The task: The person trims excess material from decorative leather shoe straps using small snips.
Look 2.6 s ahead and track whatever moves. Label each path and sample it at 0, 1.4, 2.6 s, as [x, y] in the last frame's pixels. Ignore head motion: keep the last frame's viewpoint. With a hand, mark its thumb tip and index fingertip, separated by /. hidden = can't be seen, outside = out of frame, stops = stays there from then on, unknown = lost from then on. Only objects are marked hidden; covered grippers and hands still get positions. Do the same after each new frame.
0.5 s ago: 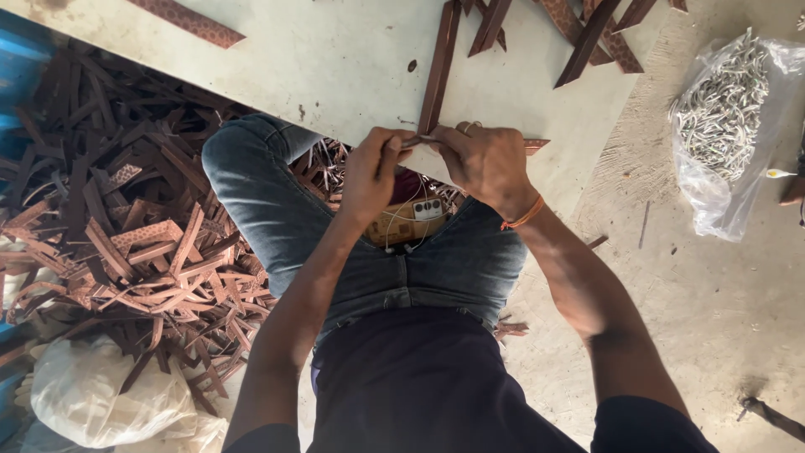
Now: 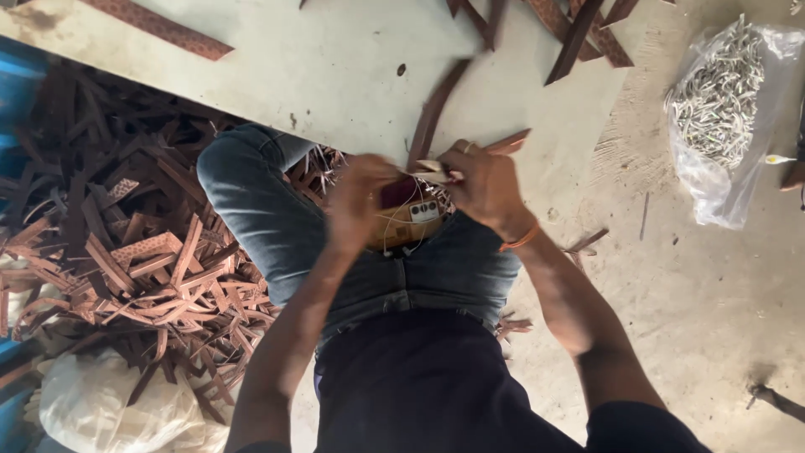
brown V-shaped leather strap: [421, 161] [515, 97] hidden
small thread snips: [434, 171] [598, 108] [466, 158]
left hand: [363, 177]/[375, 169] [385, 181]/[379, 177] [435, 158]/[439, 128]
right hand: [446, 179]/[446, 163] [551, 109]/[544, 87] [442, 162]/[442, 153]

